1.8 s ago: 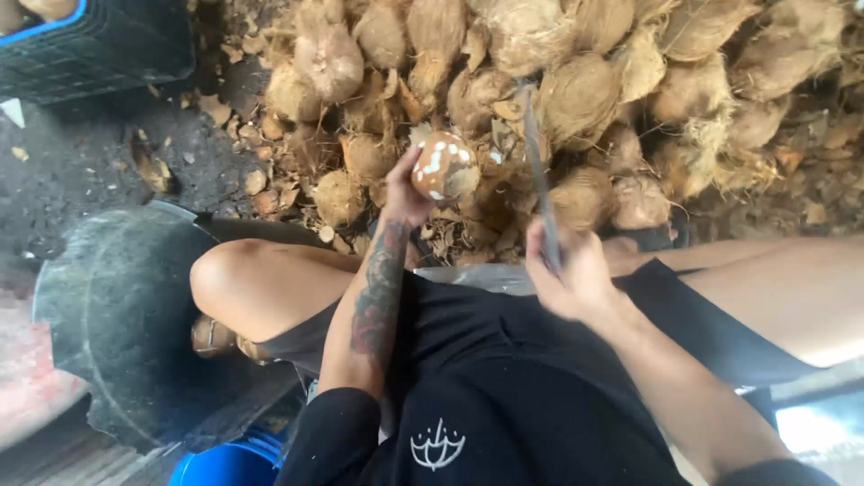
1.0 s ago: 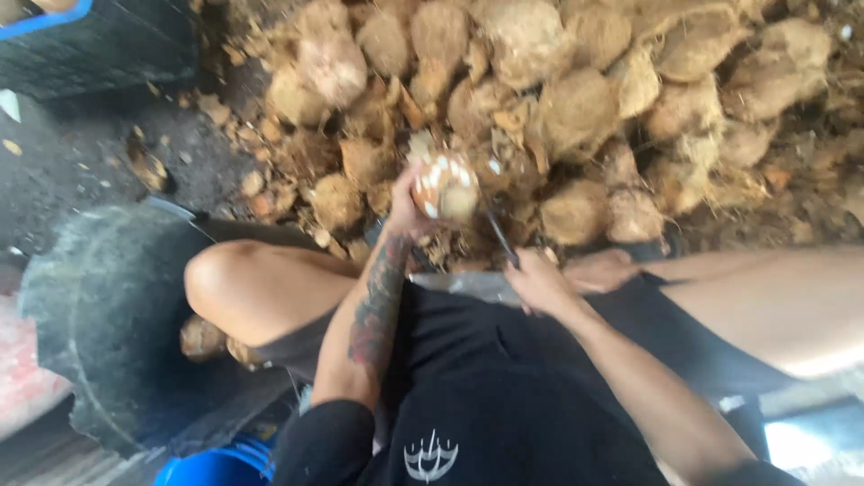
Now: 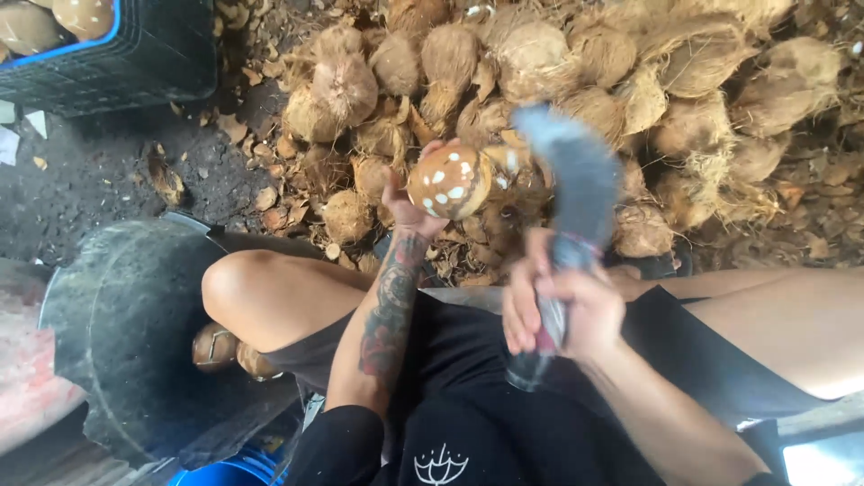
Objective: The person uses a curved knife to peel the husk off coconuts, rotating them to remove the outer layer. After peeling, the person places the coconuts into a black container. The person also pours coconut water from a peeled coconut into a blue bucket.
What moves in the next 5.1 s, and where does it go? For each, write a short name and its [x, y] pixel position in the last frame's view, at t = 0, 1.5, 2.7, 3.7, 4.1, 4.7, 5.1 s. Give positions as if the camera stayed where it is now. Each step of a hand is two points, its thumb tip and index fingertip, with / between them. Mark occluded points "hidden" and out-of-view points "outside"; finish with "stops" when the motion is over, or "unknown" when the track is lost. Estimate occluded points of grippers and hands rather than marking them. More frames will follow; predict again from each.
curved knife: [581, 229] [500, 246] [522, 236] [576, 226] [501, 240] [505, 249] [544, 233]
peeled brown coconut with white spots: [447, 182] [448, 199] [456, 197] [456, 201] [443, 196] [445, 207] [442, 192]
left hand: [402, 157]/[440, 140] [422, 169]/[441, 164] [434, 176]/[451, 179] [420, 169]/[449, 172] [425, 172]/[443, 176] [438, 181]/[453, 185] [421, 166]/[442, 161]
right hand: [541, 285]/[545, 271] [496, 273]/[507, 288] [515, 279]/[522, 283] [537, 312]/[545, 322] [521, 277]/[531, 301] [521, 280]/[528, 286] [531, 297]/[533, 293]

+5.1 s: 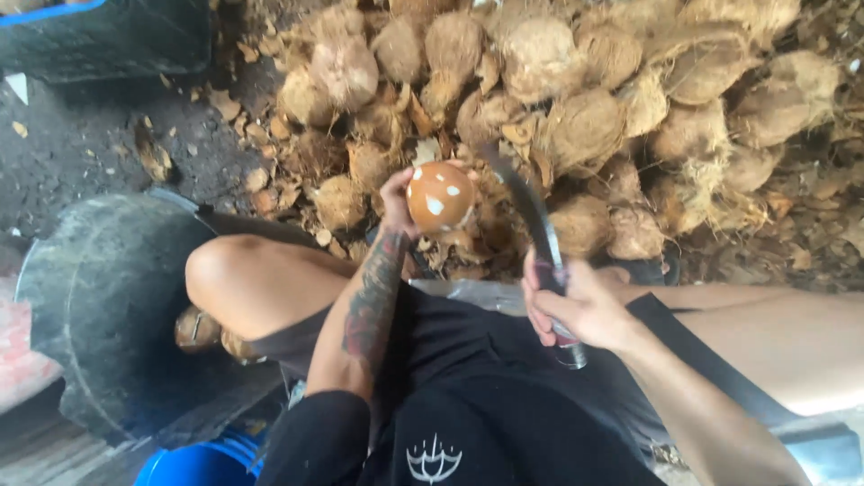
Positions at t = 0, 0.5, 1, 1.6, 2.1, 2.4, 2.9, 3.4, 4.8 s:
curved knife: [543, 243] [512, 249] [505, 256] [504, 245] [500, 247] [558, 258] [520, 236] [527, 217] [508, 240]
peeled brown coconut with white spots: [440, 196] [435, 187] [434, 188] [443, 188] [449, 198] [450, 194] [443, 188] [464, 187] [468, 208]
left hand: [421, 168]/[442, 164] [408, 156]/[439, 158] [402, 169]/[427, 165] [411, 166]/[439, 167] [414, 171]/[443, 166] [420, 166]/[453, 166] [401, 154]/[442, 150] [433, 163]/[464, 165] [457, 175]/[474, 184]
right hand: [526, 306]/[529, 302] [513, 291]/[521, 301] [495, 275]/[494, 280] [502, 275]/[507, 286] [501, 287]/[512, 293] [513, 306]/[523, 311] [518, 278]/[525, 275] [523, 269]/[532, 258] [523, 286]/[525, 254]

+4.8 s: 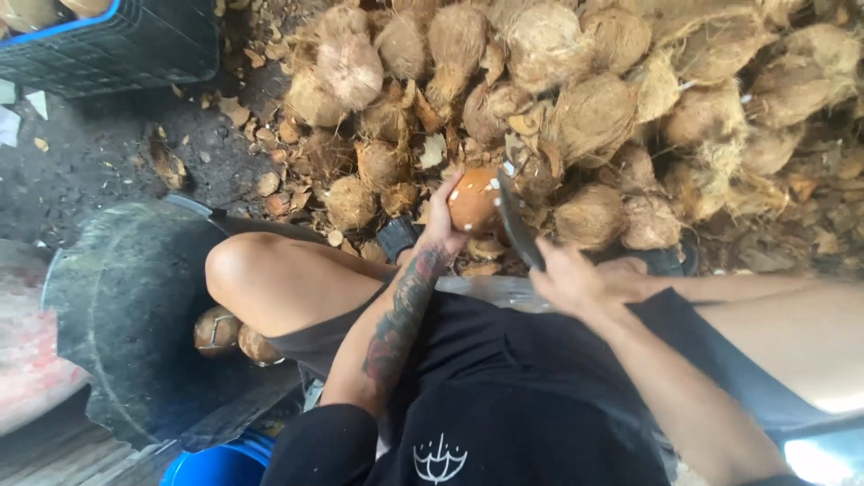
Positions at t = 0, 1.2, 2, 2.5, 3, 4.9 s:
curved knife: [518, 229] [648, 118] hidden hidden hidden [640, 142]
peeled brown coconut with white spots: [477, 200] [464, 184] [307, 261] [231, 298] [267, 289] hidden
left hand: [463, 166]/[481, 175] [429, 163]/[465, 163] [180, 258]/[196, 241] [257, 292]/[221, 283] [274, 288]/[252, 276] [366, 195]/[357, 189]
right hand: [535, 275]/[536, 243] [621, 150]/[651, 131] [213, 225]/[207, 214] [287, 284]/[288, 279] [274, 277]/[279, 274] [617, 173]/[618, 164]

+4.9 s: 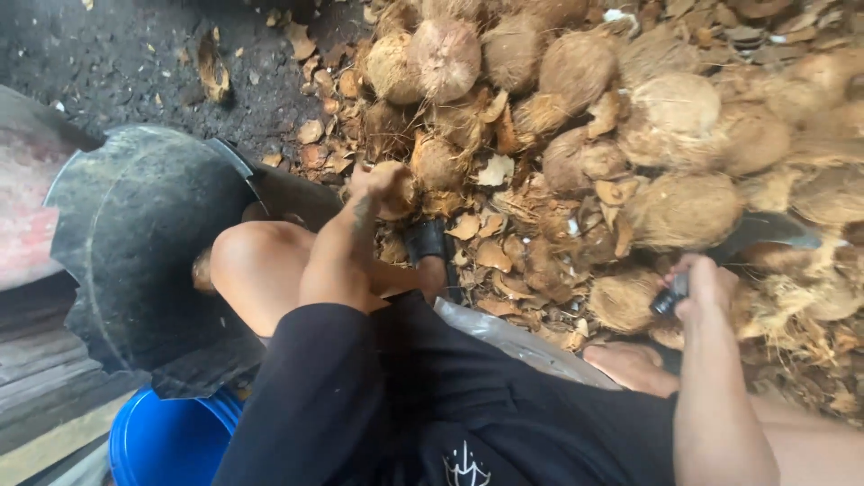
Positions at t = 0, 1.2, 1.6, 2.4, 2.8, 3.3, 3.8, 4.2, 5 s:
curved knife: [715, 254] [580, 318] [560, 299] [697, 253] [703, 274] [703, 274] [703, 274] [703, 274] [728, 272]
round fibrous tan coconut: [390, 190] [522, 253] [520, 237] [534, 261] [574, 295] [523, 272] [528, 265] [514, 238] [511, 224]
left hand: [408, 193]/[400, 182] [526, 223]/[524, 210] [523, 208]/[524, 196] [520, 214]/[542, 217] [578, 254]/[591, 242] [534, 232]/[571, 240] [512, 236]/[546, 224] [503, 191]/[531, 203] [493, 178]/[527, 181]
right hand: [677, 276]/[682, 266] [557, 356]/[564, 371] [558, 337]/[564, 333] [656, 264]/[682, 271] [632, 254]/[613, 268] [805, 230]/[711, 306] unknown

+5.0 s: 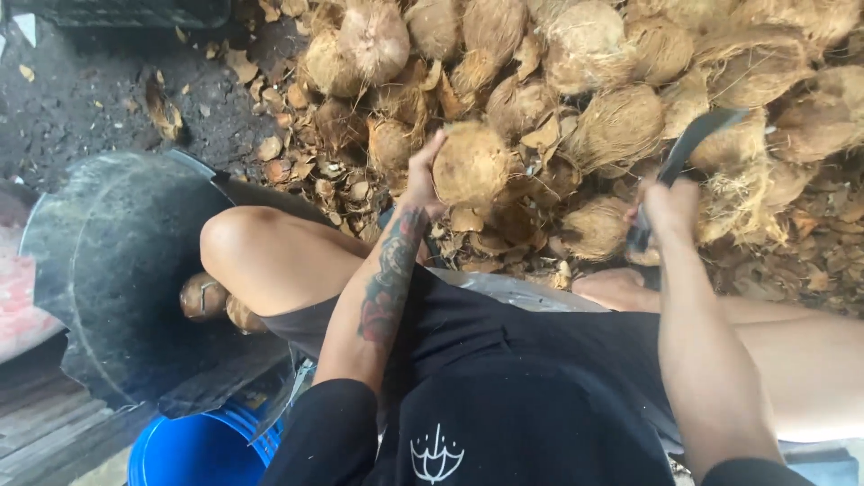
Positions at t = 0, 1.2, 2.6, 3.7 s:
curved knife: [672, 165] [558, 225] [530, 242] [537, 244]
left hand: [442, 122]/[476, 124] [452, 145]/[470, 155] [441, 154]/[470, 152] [444, 147]/[476, 147]
right hand: [640, 194]/[641, 191] [520, 293]/[519, 292] [543, 263]/[553, 279] [532, 282]/[535, 292]

